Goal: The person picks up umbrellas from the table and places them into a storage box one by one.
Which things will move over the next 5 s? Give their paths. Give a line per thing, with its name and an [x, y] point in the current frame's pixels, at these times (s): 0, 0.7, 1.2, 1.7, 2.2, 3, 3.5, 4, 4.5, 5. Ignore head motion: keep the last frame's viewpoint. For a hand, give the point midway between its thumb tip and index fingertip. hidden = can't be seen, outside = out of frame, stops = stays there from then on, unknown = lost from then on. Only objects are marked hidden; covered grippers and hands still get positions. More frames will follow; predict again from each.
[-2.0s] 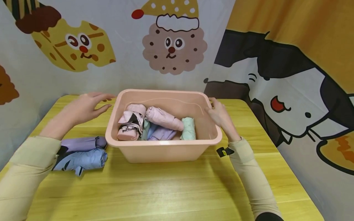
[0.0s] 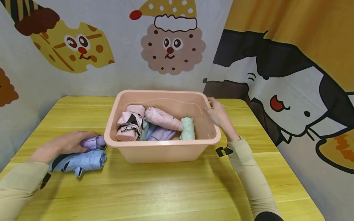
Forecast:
lavender folded umbrella: [76, 144] [76, 143] [76, 142] [75, 133] [73, 123] [69, 107] [75, 100] [88, 95] [102, 89] [119, 88]
left hand: [97, 143] [95, 142] [95, 139] [94, 131] [92, 123] [90, 110] [96, 104] [110, 98] [122, 95] [138, 96]

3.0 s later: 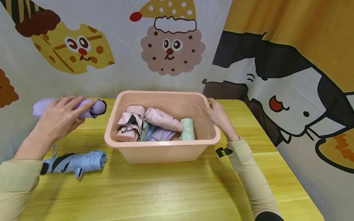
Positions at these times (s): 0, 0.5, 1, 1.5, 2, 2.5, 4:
lavender folded umbrella: [70, 108] [76, 101] [89, 95] [102, 90] [120, 89] [139, 93] [162, 111]
left hand: [91, 111] [97, 105] [110, 99] [122, 95] [138, 97] [155, 100] [178, 124]

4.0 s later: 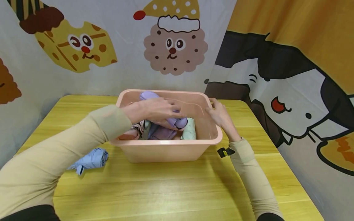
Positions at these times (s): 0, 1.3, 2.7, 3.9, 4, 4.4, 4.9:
lavender folded umbrella: [164, 110] [189, 125] stops
light blue folded umbrella: [82, 161] [82, 161] [77, 160] [76, 156] [77, 154] [77, 146] [73, 137]
left hand: [181, 124] [131, 111] [91, 163] [91, 158] [91, 156] [90, 148] [87, 140]

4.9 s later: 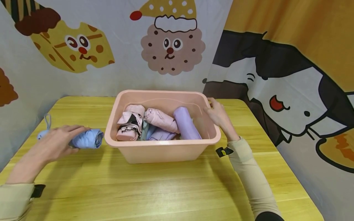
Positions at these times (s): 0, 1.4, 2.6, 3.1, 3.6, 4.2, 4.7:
light blue folded umbrella: [70, 138] [64, 105] [128, 99] [148, 101] [165, 107] [170, 118] [171, 121]
left hand: [84, 141] [85, 110] [139, 107] [160, 113] [177, 116] [180, 129] [175, 131]

